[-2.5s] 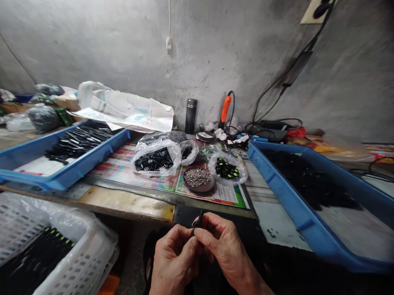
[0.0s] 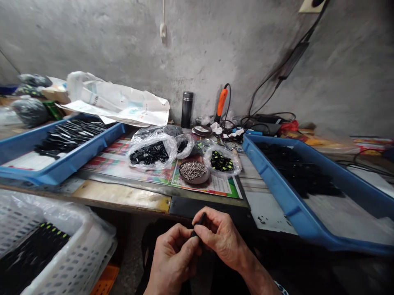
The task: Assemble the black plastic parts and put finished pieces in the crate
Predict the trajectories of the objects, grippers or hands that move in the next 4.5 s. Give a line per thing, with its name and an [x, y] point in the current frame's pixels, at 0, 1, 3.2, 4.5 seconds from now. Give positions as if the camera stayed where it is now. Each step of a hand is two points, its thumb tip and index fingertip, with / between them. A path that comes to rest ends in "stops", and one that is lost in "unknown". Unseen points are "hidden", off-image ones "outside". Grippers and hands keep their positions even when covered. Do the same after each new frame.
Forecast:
black plastic strip assembly: [196, 230] [197, 230] [196, 204] [202, 222]
left hand: [203, 233]/[195, 246] [204, 234]/[196, 246] [200, 208]/[193, 212] [205, 227]/[199, 228]
right hand: [195, 227]/[194, 227] [197, 229]/[194, 227] [228, 170]/[226, 173] [203, 223]/[209, 224]

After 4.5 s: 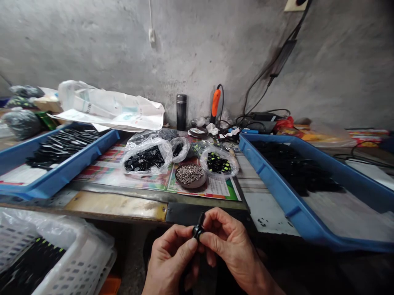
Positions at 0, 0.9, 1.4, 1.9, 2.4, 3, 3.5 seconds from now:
black plastic strip assembly: [198, 230] [198, 231] [196, 233] [192, 233] [189, 231] [182, 228] [181, 230]
left hand: [200, 237]/[195, 237] [199, 239]/[196, 239] [198, 241]/[194, 242] [193, 242]/[192, 242] [190, 238]/[189, 239] [182, 237]/[183, 238] [182, 238]/[182, 238]
right hand: [198, 232]/[205, 232] [207, 232]/[207, 235] [205, 239]/[203, 238] [200, 241]/[198, 233] [189, 235]/[195, 205] [182, 225]/[186, 200] [178, 228]/[190, 227]

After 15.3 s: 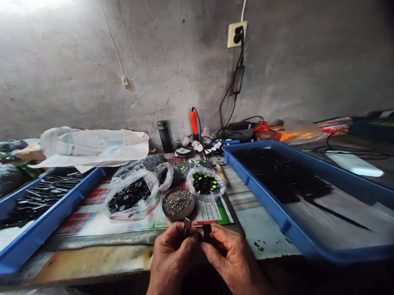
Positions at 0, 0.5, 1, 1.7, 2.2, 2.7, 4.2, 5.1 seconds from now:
long black plastic strip: [211, 237] [215, 256] [208, 278] [199, 286] [196, 288] [197, 290] outside outside
small black plastic clip: [187, 224] [201, 262] [176, 261] [176, 268] [173, 267] [175, 267] [193, 284] [195, 287]
left hand: [200, 234]/[196, 235] [203, 270]/[201, 274] [193, 274]/[188, 270] [194, 276]/[187, 277] [194, 279]/[184, 273] [197, 280]/[186, 275] [195, 292]/outside outside
right hand: [203, 240]/[197, 245] [204, 263]/[208, 275] [203, 284]/outside outside outside outside outside/[187, 287] [193, 269]/outside

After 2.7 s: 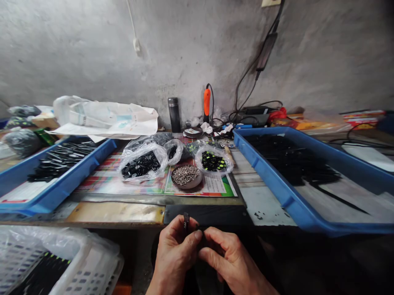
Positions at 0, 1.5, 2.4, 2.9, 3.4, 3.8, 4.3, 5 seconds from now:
long black plastic strip: [204, 238] [203, 243] [204, 247] [201, 252] [191, 239] [182, 247] [188, 257] [195, 262]
small black plastic clip: [186, 220] [200, 233] [201, 236] [196, 240] [189, 234] [180, 235] [184, 239] [192, 244]
left hand: [206, 230]/[194, 227] [203, 238]/[206, 246] [205, 242]/[207, 252] [199, 244]/[201, 256] [190, 236]/[189, 245] [181, 240]/[183, 250] [184, 244]/[189, 256] [195, 248]/[203, 263]
right hand: [200, 248]/[204, 258] [197, 247]/[194, 236] [203, 221]/[204, 245] [195, 237]/[195, 245] [184, 230]/[188, 239] [178, 230]/[178, 235] [183, 238]/[183, 240] [192, 243]/[193, 241]

